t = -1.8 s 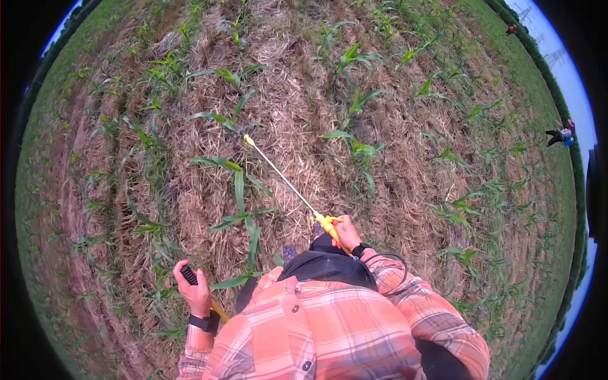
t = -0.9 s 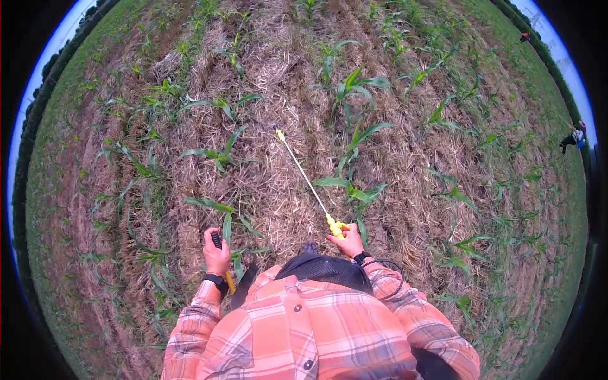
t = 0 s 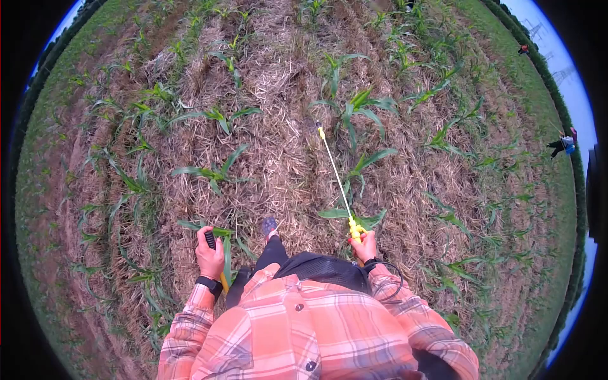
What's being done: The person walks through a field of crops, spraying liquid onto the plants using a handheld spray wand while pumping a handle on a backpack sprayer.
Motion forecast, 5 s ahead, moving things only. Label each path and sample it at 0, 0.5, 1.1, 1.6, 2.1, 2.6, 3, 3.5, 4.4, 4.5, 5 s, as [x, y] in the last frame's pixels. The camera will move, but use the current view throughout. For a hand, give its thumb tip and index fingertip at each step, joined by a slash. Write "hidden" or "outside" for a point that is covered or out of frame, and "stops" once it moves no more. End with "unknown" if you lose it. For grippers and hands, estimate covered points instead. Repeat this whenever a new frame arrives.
spray wand with yellow handle: [341, 188] [328, 166] [303, 166] [318, 133] [309, 120] [268, 99] [285, 88] [343, 77] [318, 38] [315, 36] [312, 36]
yellow pump lever with black grip: [213, 245] [183, 219] [192, 236] [187, 196] [176, 177] [175, 148] [201, 120] [197, 87] [185, 59] [179, 51] [189, 46]
left hand: [217, 240]/[210, 228] [190, 213]/[183, 202] [198, 232]/[191, 223] [192, 192]/[187, 183] [181, 173]/[175, 166] [181, 144]/[175, 136] [205, 118]/[200, 110] [204, 84]/[200, 77] [189, 58]/[187, 53] [184, 49]/[181, 46] [193, 44]/[190, 41]
right hand: [351, 239]/[364, 235] [347, 211]/[357, 204] [330, 207]/[328, 202] [339, 169]/[329, 171] [325, 147]/[322, 147] [298, 116]/[294, 120] [315, 108]/[310, 114] [361, 100]/[352, 105] [346, 49]/[344, 55] [343, 48]/[341, 53] [341, 47]/[339, 51]

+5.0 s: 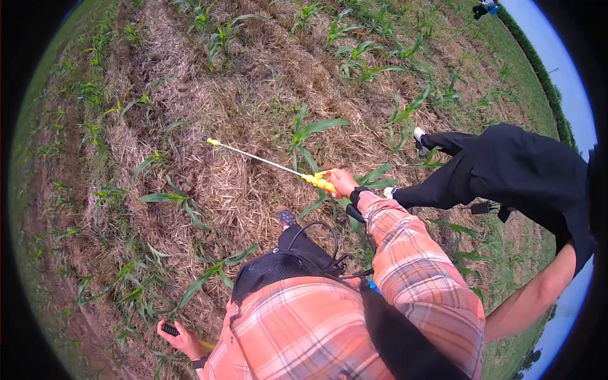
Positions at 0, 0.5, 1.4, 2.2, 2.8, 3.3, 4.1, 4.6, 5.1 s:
spray wand with yellow handle: [274, 164] [255, 178] [234, 122] [218, 129] [212, 110] [239, 75] [161, 73] [167, 50] [176, 36]
yellow pump lever with black grip: [176, 332] [180, 338] [174, 319] [151, 245] [144, 192] [80, 159] [71, 150] [104, 100] [102, 72]
left hand: [174, 323]/[165, 321] [176, 327]/[167, 326] [174, 312]/[165, 309] [153, 238]/[146, 234] [147, 187]/[140, 182] [85, 150]/[80, 148] [74, 144]/[70, 143] [106, 97]/[103, 95] [105, 69]/[102, 68]
right hand: [328, 173]/[327, 180] [308, 161]/[310, 168] [272, 145]/[261, 156] [256, 142]/[252, 154] [253, 118]/[252, 130] [263, 91]/[259, 99] [175, 86]/[181, 86] [180, 62]/[190, 60] [189, 45]/[197, 45]

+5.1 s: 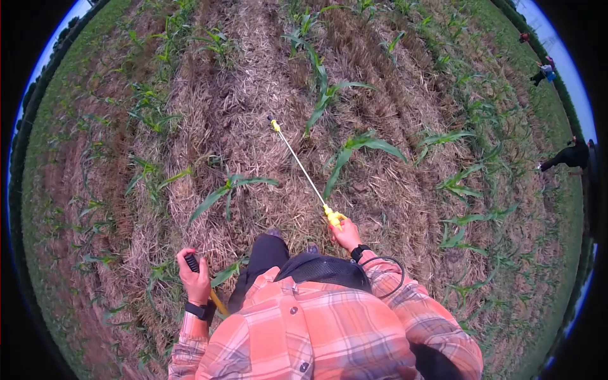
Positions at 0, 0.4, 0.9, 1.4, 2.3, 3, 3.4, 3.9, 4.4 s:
spray wand with yellow handle: [309, 179] [286, 134] [291, 107] [292, 83] [270, 71] [251, 57] [248, 53] [244, 54] [252, 40]
yellow pump lever with black grip: [196, 269] [181, 203] [175, 172] [188, 132] [218, 183] stops
left hand: [200, 260]/[192, 253] [185, 199]/[180, 191] [178, 169]/[174, 161] [191, 132]/[188, 123] [310, 88]/[305, 88] [286, 65]/[281, 68] [281, 59]/[276, 63] unknown
right hand: [331, 227]/[339, 224] [301, 184]/[308, 181] [294, 152]/[297, 162] [302, 120]/[307, 121] [304, 101]/[304, 100] [282, 79]/[282, 80] [276, 73]/[275, 73] [270, 69]/[270, 69] [273, 64]/[272, 66]

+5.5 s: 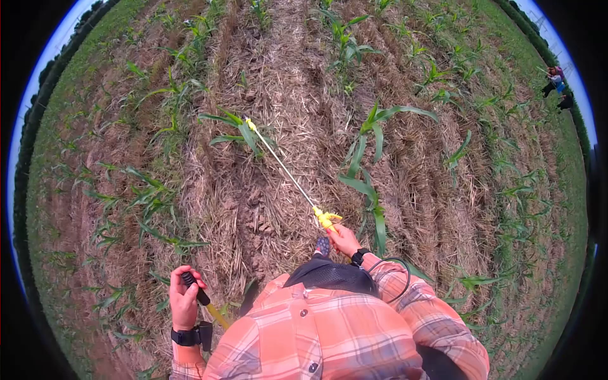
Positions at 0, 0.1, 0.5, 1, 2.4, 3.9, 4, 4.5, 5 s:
spray wand with yellow handle: [294, 180] [293, 177] [345, 152] [359, 116] [345, 49] [294, 10] [305, 6] [335, 1] outside
yellow pump lever with black grip: [200, 295] [215, 271] [251, 224] [224, 164] [221, 42] [234, 18] [239, 17] outside outside
left hand: [196, 283]/[187, 267] [215, 261]/[207, 245] [254, 213]/[250, 200] [225, 155]/[225, 147] [223, 39]/[219, 41] [234, 17]/[233, 16] [239, 17]/[238, 15] outside outside
right hand: [329, 230]/[331, 234] [328, 227]/[330, 228] [363, 198]/[368, 194] [366, 151]/[364, 157] [349, 72]/[349, 77] [303, 20]/[304, 24] [311, 16]/[312, 19] [333, 11]/[333, 14] [303, 5]/[304, 7]

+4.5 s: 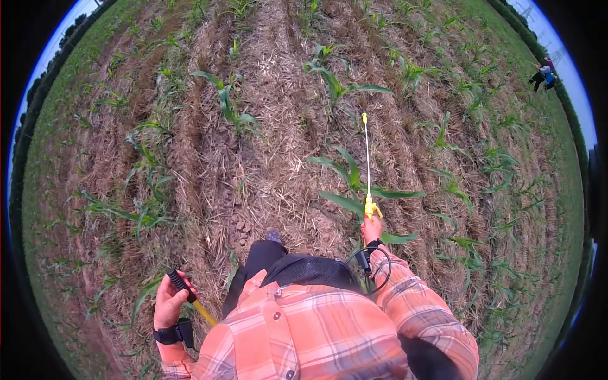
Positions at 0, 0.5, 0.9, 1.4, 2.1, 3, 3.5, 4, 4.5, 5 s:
spray wand with yellow handle: [369, 173] [297, 137] [241, 120] [281, 82] [324, 47] [248, 31] [302, 15] [319, 9] outside outside
yellow pump lever with black grip: [186, 292] [194, 203] [138, 165] [188, 122] [204, 71] [199, 31] [229, 13] outside [224, 6] outside
left hand: [188, 291]/[183, 275] [195, 201]/[193, 194] [138, 164]/[142, 157] [189, 120]/[189, 114] [207, 70]/[206, 66] [200, 29]/[200, 29] [231, 11]/[231, 11] outside [224, 5]/[224, 5] outside
right hand: [365, 215]/[364, 220] [310, 177]/[311, 181] [272, 148]/[276, 151] [295, 109]/[296, 112] [324, 69]/[323, 73] [268, 38]/[271, 40] [307, 25]/[310, 29] [318, 18]/[319, 20] [282, 3]/[284, 5] outside/[275, 1]

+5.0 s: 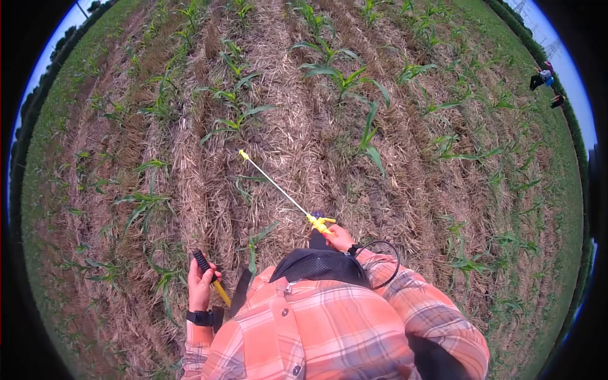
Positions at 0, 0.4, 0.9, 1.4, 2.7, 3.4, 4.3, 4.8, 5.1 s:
spray wand with yellow handle: [286, 195] [338, 145] [377, 131] [350, 112] [314, 41] [314, 28] [265, 12] outside outside
yellow pump lever with black grip: [208, 271] [237, 200] [238, 159] [231, 123] [230, 49] [229, 29] [220, 15] outside outside
left hand: [212, 270]/[205, 258] [240, 200]/[236, 190] [243, 158]/[237, 150] [238, 120]/[228, 115] [235, 47]/[228, 47] [232, 27]/[227, 27] [224, 14]/[217, 15] outside outside
right hand: [323, 234]/[326, 233] [354, 186]/[355, 188] [380, 166]/[380, 171] [358, 144]/[358, 147] [321, 59]/[322, 62] [318, 42]/[319, 45] [281, 18]/[283, 20] [308, 6]/[308, 8] [318, 2]/[318, 5]

